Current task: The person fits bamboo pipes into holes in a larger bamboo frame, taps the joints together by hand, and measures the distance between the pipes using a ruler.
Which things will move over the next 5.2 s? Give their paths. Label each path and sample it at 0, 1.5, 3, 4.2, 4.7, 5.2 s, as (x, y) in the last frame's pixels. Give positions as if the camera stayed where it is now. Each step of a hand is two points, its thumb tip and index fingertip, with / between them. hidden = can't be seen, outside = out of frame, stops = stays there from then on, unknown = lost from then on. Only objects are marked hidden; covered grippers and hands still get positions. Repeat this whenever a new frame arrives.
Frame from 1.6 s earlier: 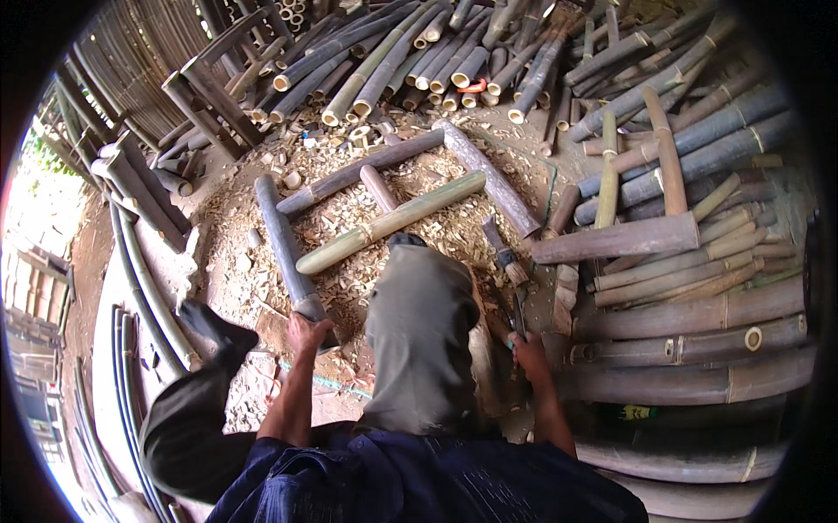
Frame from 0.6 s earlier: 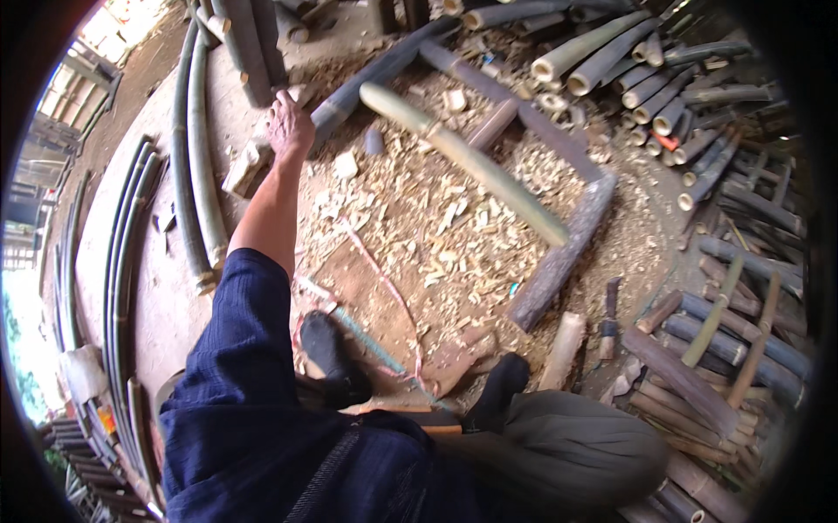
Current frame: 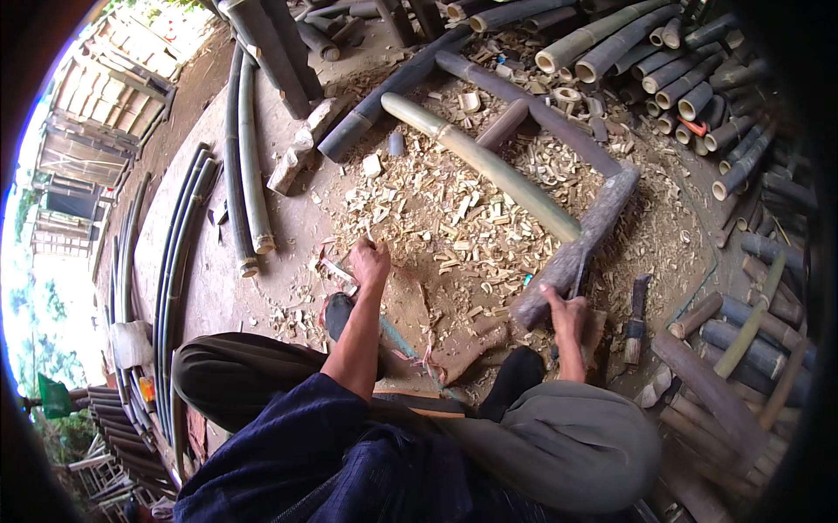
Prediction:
small carving knife: (579, 277) (628, 221) (626, 218) (623, 222) (627, 229) (618, 231)
red measuring ribbon: (419, 314) (555, 283) (553, 283) (548, 289) (548, 293) (541, 296)
left hand: (381, 247)/(377, 252) (495, 344)/(497, 345) (495, 344)/(492, 343) (587, 243)/(578, 235) (588, 245)/(602, 228) (587, 245)/(602, 227)
right hand: (541, 289)/(560, 306) (600, 231)/(602, 236) (600, 231)/(603, 238) (591, 232)/(622, 233) (634, 245)/(639, 252) (634, 248)/(638, 254)

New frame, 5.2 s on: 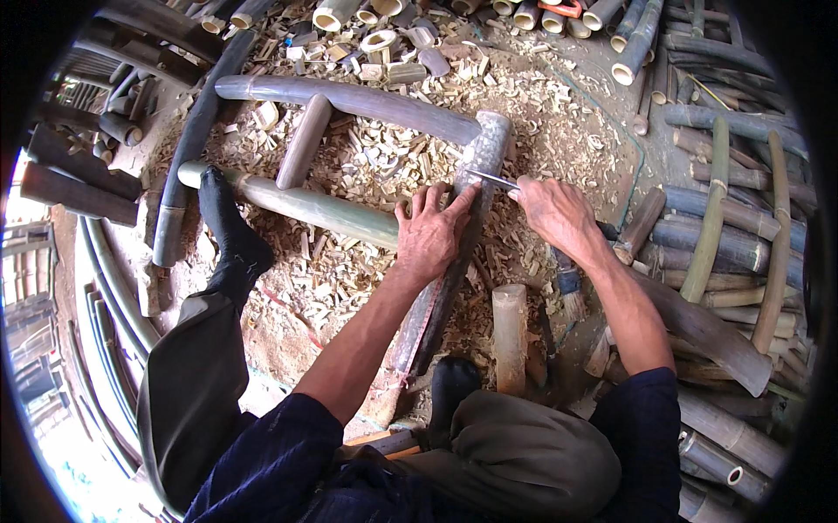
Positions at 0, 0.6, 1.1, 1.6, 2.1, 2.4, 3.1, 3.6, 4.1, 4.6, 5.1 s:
bamboo frame: (314, 167) (314, 167) (314, 167) (314, 167) (314, 167) (314, 167) (314, 167) (314, 167) (314, 167) (320, 173) (335, 214)
small carving knife: (498, 180) (559, 248) (543, 287) (525, 322) (454, 264) (453, 267) (487, 324) (470, 296) (521, 282) (578, 268) (602, 172)
red measuring ribbon: (422, 327) (422, 327) (289, 329) (242, 300) (235, 280) stops
machete with wrapped handle: (567, 278) (567, 278) (567, 278) (567, 278) (567, 278) (567, 278) (567, 278) (567, 278) (567, 278) (565, 261) (563, 131)
left hand: (463, 217)/(474, 186) (449, 202)/(455, 192) (263, 285)/(260, 285) (137, 398)/(134, 393) (350, 233)/(345, 187) (373, 225)/(371, 195) (395, 291)/(452, 285) (402, 285)/(457, 283) (227, 167)/(216, 119) (244, 194)/(245, 164) (246, 260)/(246, 225)
right hand: (527, 193)/(536, 198) (578, 274)/(583, 283) (539, 368)/(536, 363) (526, 348)/(533, 335) (489, 279)/(493, 277) (490, 287)/(492, 283) (521, 343)/(526, 338) (512, 318)/(509, 306) (543, 315)/(550, 311) (561, 298)/(581, 293) (580, 209)/(590, 215)

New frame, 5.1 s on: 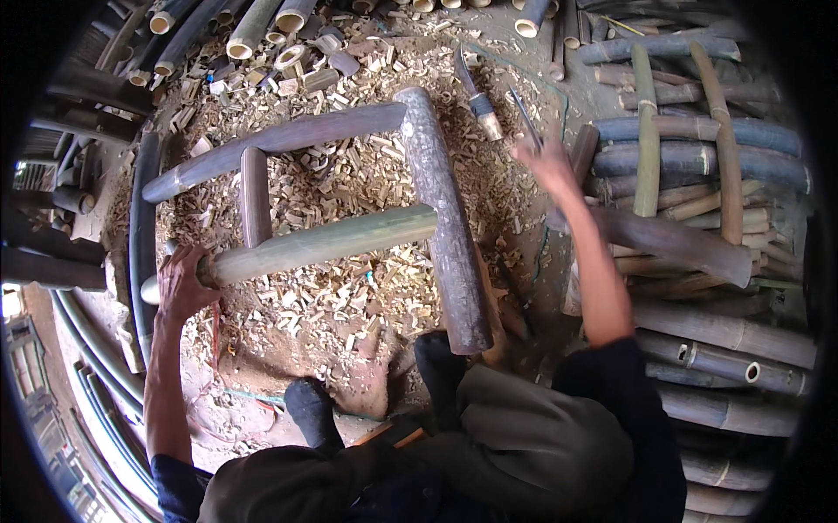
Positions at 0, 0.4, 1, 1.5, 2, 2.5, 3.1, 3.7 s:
bamboo frame: (281, 222) (304, 217) (359, 210) (366, 248) (354, 254) (359, 263) (338, 281) (354, 291)
small carving knife: (526, 120) (554, 311) hidden hidden hidden (244, 258) (247, 270) (261, 265)
red measuring ribbon: (217, 343) (217, 343) (217, 343) (217, 343) (217, 343) (230, 355) (157, 334) (151, 316)
left hand: (211, 288)/(204, 255) (259, 292)/(243, 261) (338, 293)/(315, 274) (354, 341)/(350, 294) (167, 341)/(160, 332) (220, 345)/(219, 345) (226, 364)/(205, 355) (204, 342)/(201, 342)
right hand: (514, 160)/(526, 164) (527, 333)/(542, 326) (526, 348)/(538, 349) (535, 344)/(548, 335) (465, 327)/(468, 301) (295, 254)/(280, 226) (292, 268)/(264, 222) (305, 274)/(284, 234)

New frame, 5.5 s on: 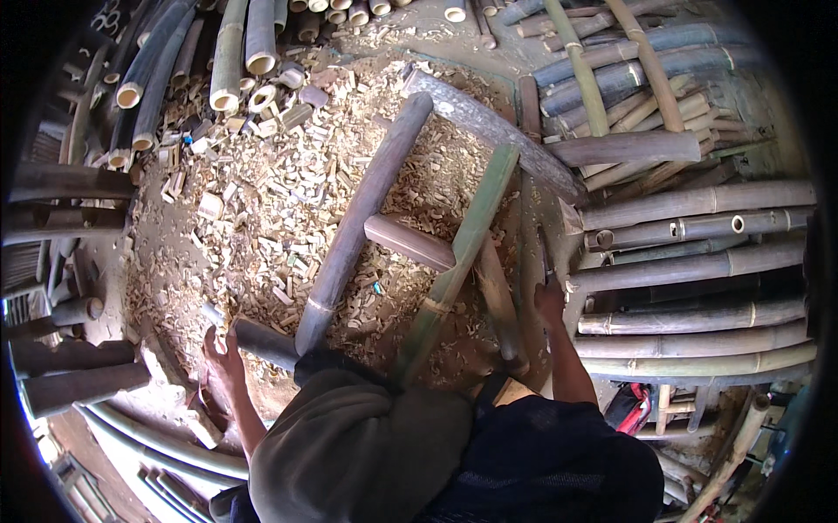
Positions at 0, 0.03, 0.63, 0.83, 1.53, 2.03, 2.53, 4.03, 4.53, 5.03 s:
bamboo frame: (409, 245) (409, 245) (409, 245) (409, 245) (411, 241) (427, 252) (408, 247) (382, 251) stops
machete with wrapped handle: (428, 75) (428, 75) (428, 75) (428, 75) (428, 75) (428, 75) (428, 75) (377, 77) (313, 143) (313, 143)
pale wooden club: (498, 298) (498, 298) (499, 292) (515, 316) hidden hidden hidden hidden hidden (552, 303)
left hand: (229, 330)/(212, 325) (229, 329)/(214, 325) (232, 321)/(229, 323) (235, 322)/(232, 322) (226, 355)/(222, 354) (250, 431)/(249, 428) (267, 421)/(262, 417) (273, 416)/(265, 410) (284, 398)/(275, 389) (243, 392)/(236, 385)
right hand: (541, 281)/(546, 278) (536, 283)/(543, 279) (490, 309)/(513, 282) (508, 336)/(532, 306) (482, 112)/(495, 114) (463, 101)/(474, 105) (451, 78)/(465, 84) (384, 94)/(405, 94) (414, 181)/(416, 159) (525, 321)/(536, 315)

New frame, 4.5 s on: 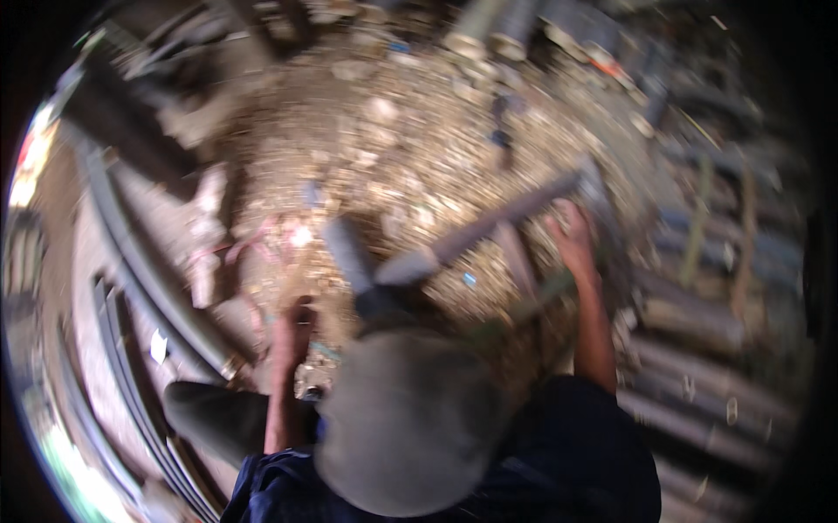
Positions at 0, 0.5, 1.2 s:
left hand: (312, 312)/(309, 298) (272, 279)/(268, 270) (303, 262)/(295, 249)
right hand: (552, 220)/(562, 206) (535, 386)/(544, 387) (546, 369)/(551, 369)

